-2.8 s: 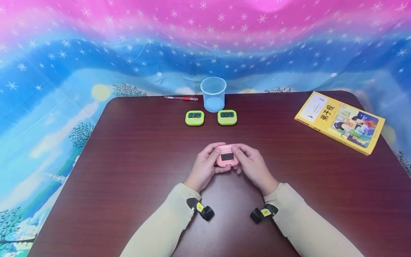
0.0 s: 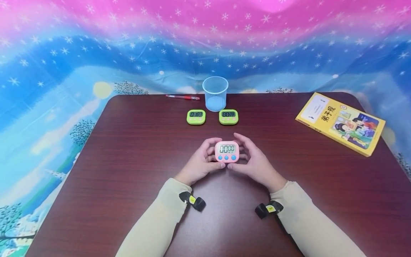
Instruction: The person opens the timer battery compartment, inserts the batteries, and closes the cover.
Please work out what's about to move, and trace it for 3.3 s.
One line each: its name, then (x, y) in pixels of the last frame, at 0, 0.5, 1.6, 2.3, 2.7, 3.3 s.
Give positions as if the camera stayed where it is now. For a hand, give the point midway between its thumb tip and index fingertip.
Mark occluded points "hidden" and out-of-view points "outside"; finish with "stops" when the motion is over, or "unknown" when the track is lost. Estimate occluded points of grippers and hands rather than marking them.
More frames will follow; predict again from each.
pink digital timer: (227, 152) (227, 151) (232, 147) (241, 141) (248, 134) (260, 122)
left hand: (225, 153) (225, 152) (228, 149) (236, 143) (241, 136) (256, 125)
right hand: (233, 151) (233, 152) (239, 148) (250, 141) (255, 134) (269, 123)

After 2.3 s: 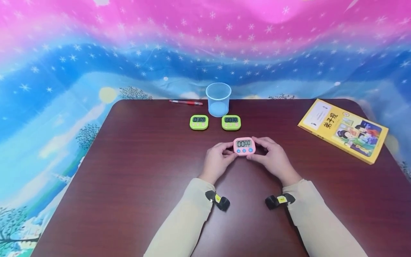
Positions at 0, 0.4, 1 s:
pink digital timer: (244, 146) (250, 139) (263, 128)
left hand: (238, 149) (244, 141) (258, 130)
right hand: (252, 146) (258, 140) (272, 129)

